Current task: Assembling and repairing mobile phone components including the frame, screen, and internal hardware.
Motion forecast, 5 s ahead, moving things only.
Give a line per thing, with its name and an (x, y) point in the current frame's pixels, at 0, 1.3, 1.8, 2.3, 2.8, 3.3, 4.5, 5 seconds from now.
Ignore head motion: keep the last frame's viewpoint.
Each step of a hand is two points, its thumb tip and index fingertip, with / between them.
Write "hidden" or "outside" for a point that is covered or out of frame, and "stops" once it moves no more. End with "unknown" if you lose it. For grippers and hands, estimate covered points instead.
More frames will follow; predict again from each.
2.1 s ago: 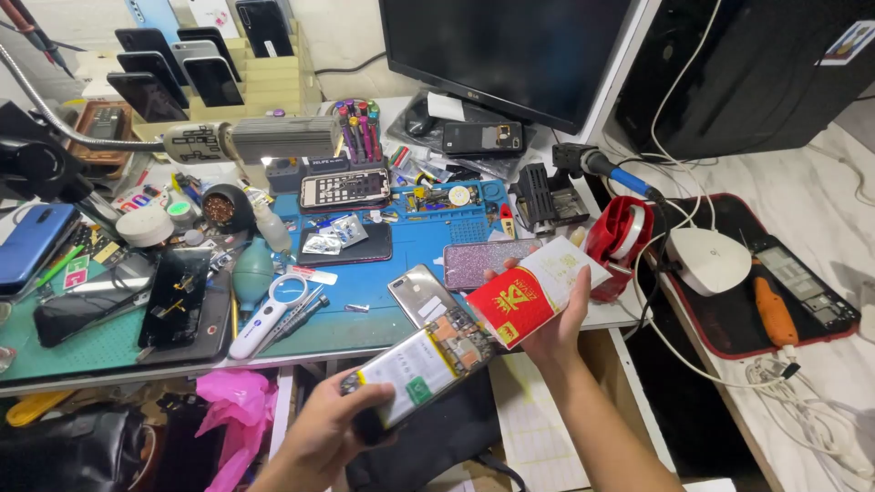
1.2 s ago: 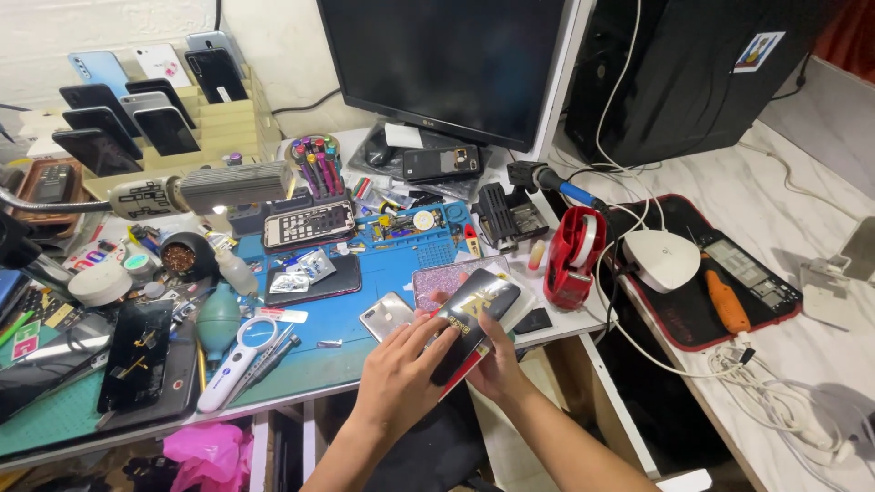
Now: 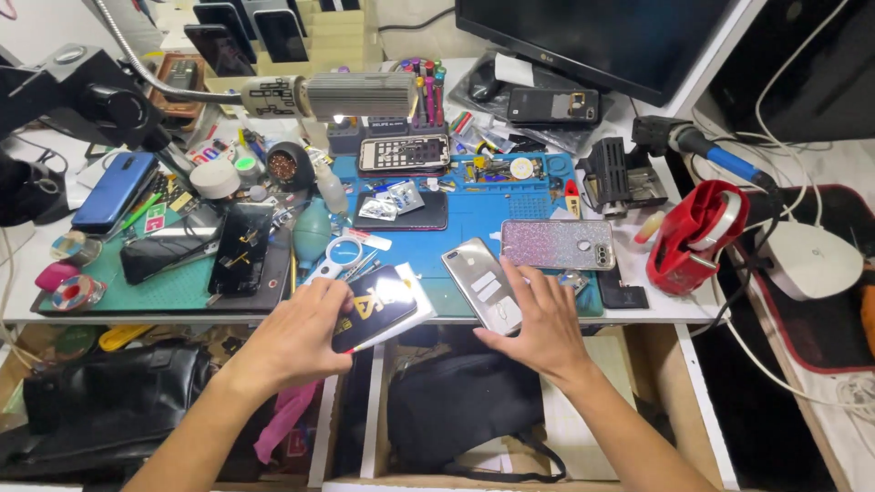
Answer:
opened phone with black screen and gold logo: (366, 310) (451, 283) (427, 279) stops
red and white flat package: (390, 321) (472, 305) (414, 304) stops
gold phone with white stickers: (484, 286) (544, 245) (539, 248) (491, 278) (471, 258) (480, 260) (488, 306) (496, 317)
left hand: (347, 362)/(345, 315) (422, 318)/(438, 285) (461, 306)/(489, 223) (511, 306)/(500, 263) (477, 274)/(489, 253) (475, 271)/(504, 252) (494, 331)/(532, 300) (502, 343)/(547, 317)
right hand: (478, 334)/(505, 259) (557, 276)/(543, 275) (552, 283)/(545, 248) (508, 315)/(507, 282) (519, 332)/(518, 264) (596, 267)/(593, 249) (509, 299)/(508, 295) (459, 310)/(451, 253)

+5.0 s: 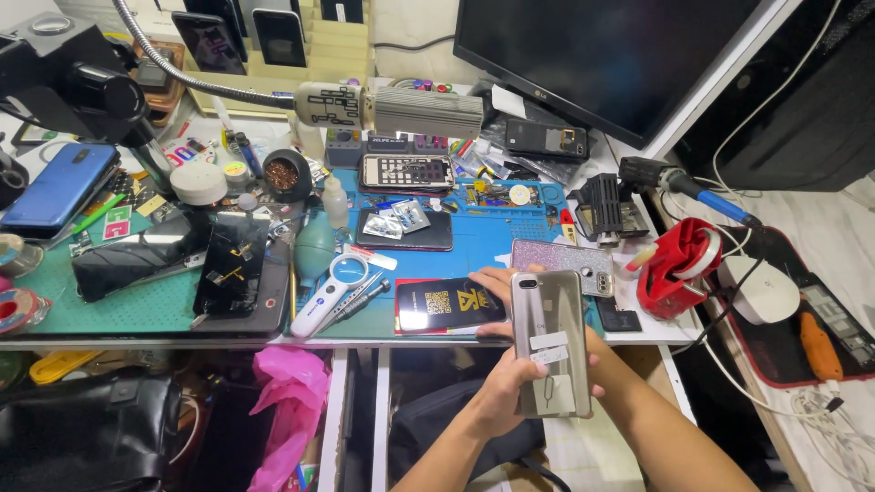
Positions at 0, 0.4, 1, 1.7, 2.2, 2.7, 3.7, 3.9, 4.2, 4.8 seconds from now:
gold phone with white stickers: (551, 343) (537, 333) (502, 309) (503, 315) (509, 314) (511, 313) (552, 348) (563, 354) (577, 374) (536, 333)
black smartphone with blue-green display: hidden hidden outside outside outside (858, 431) outside stops
pink and white striped pen: (535, 302) (535, 302) (535, 302) (535, 302) (535, 302) (535, 302) (535, 302) (535, 302) (535, 302) (605, 293)
left hand: (549, 368)/(584, 342) (537, 357)/(566, 331) (509, 334)/(517, 292) (511, 339)/(518, 303) (517, 336)/(525, 304) (523, 327)/(523, 301) (557, 366)/(575, 341) (564, 378)/(586, 349) (570, 399)/(597, 380) (543, 354)/(563, 337)
right hand: (482, 333)/(472, 275) (499, 309)/(491, 262) (857, 434)/(859, 419) outside outside outside/(833, 434) outside (714, 363)/(705, 344) (570, 325)/(561, 337) (631, 321)/(647, 330)

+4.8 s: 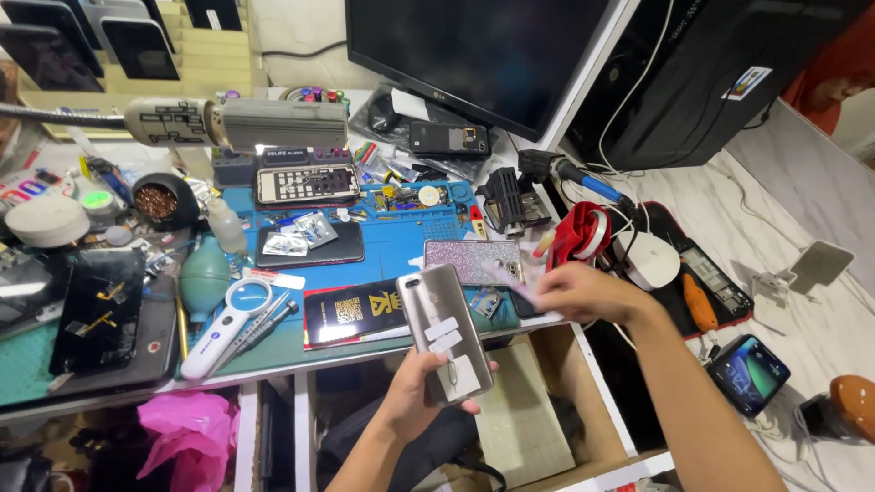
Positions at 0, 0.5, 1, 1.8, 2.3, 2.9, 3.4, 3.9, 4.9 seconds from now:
gold phone with white stickers: (444, 333) (467, 349) (467, 343) stops
pink and white striped pen: (513, 283) (511, 355) (510, 339) (510, 343) (505, 341) (505, 341) (507, 341) (509, 342) (520, 340)
left hand: (451, 354)/(473, 333) (472, 368)/(475, 343) (469, 353)/(477, 344) (463, 354)/(477, 344) stops
right hand: (534, 307)/(549, 314) (476, 335)/(469, 321) (470, 335)/(468, 332) (471, 339)/(473, 343) (467, 336)/(468, 340) (468, 338)/(469, 342) (470, 336)/(470, 339) (471, 337)/(471, 341) (482, 332)/(482, 338)

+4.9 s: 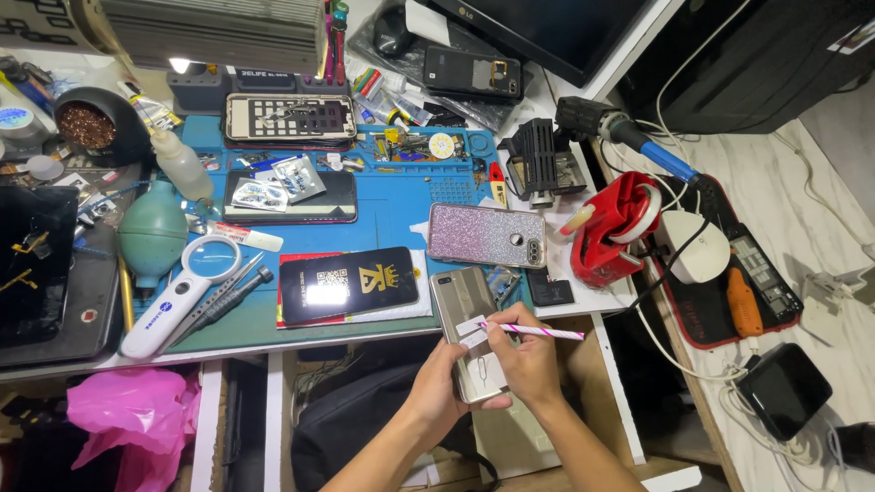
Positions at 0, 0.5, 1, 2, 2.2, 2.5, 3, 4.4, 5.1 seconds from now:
pink and white striped pen: (535, 331) (536, 328) (530, 332) (521, 332) (521, 332) (523, 332) (523, 333) (526, 333) (544, 264)
right hand: (493, 324)/(492, 330) (492, 323)/(491, 328) (488, 329)/(487, 333) (482, 329)/(481, 333) (482, 330)/(483, 335) (482, 330)/(483, 334) (484, 329)/(484, 333) (487, 327)/(487, 331) (519, 287)/(542, 329)

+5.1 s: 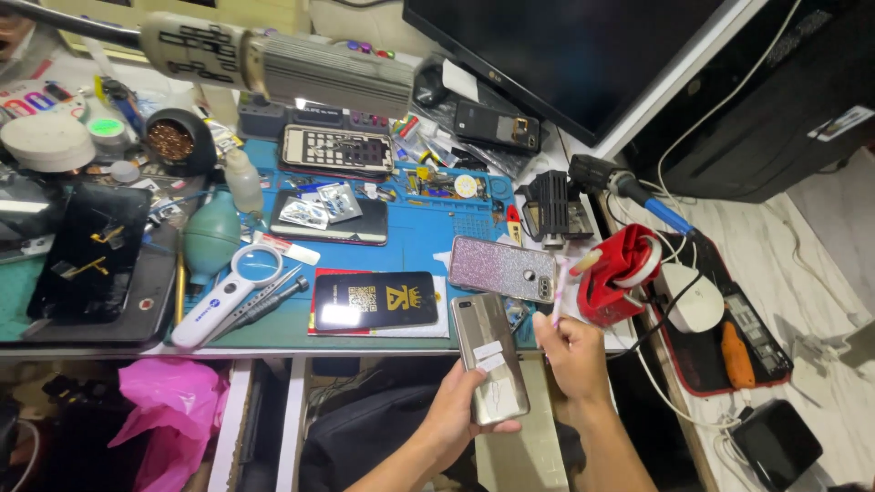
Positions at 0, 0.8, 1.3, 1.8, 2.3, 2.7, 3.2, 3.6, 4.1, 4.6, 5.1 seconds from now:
pink and white striped pen: (558, 298) (536, 348) (532, 357) (532, 355) (532, 356) (531, 355) (531, 355) (550, 353) (489, 253) (421, 246) (421, 246)
pink and silver glitter phone case: (502, 269) (502, 269) (502, 269) (502, 269) (502, 269) (502, 269) (502, 269) (502, 269) (502, 269) (492, 268) (507, 227)
right hand: (535, 317)/(553, 357) (494, 346)/(494, 350) (494, 349)/(494, 357) (493, 347)/(493, 355) (493, 349)/(494, 356) (493, 347)/(492, 355) (493, 349)/(494, 356) (506, 343)/(506, 352) (478, 273)/(515, 307) (482, 240)/(482, 225) (520, 207)/(512, 198)

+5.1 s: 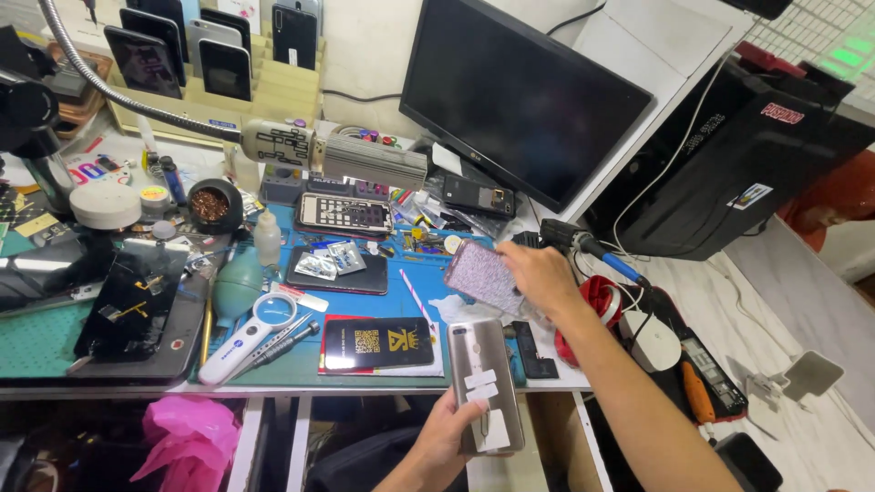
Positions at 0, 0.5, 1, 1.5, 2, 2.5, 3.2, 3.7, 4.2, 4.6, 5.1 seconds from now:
gold phone with white stickers: (484, 385) (448, 378) (442, 357) (452, 366) (430, 352) (485, 351) (525, 384) (526, 378) (531, 387) stops
pink and silver glitter phone case: (492, 279) (508, 393) (540, 362) (522, 370) (517, 359) (514, 375) (538, 405) (539, 402) (546, 410) stops
left hand: (486, 400)/(493, 380) (449, 395)/(450, 379) (449, 375)/(464, 367) (453, 380)/(471, 368) (432, 370)/(442, 333) (477, 368)/(504, 361) (526, 433)/(513, 375) (528, 424)/(513, 371) (485, 427)/(477, 404) (488, 421)/(490, 407) (520, 453)/(444, 391)
right hand: (503, 262)/(495, 254) (500, 359)/(505, 355) (499, 409)/(459, 392) (493, 431)/(476, 415) (521, 373)/(490, 327) (541, 358)/(489, 345) (579, 368)/(547, 330) (579, 372)/(548, 337) (572, 374)/(553, 330) (565, 385)/(556, 333) (559, 386)/(551, 332)

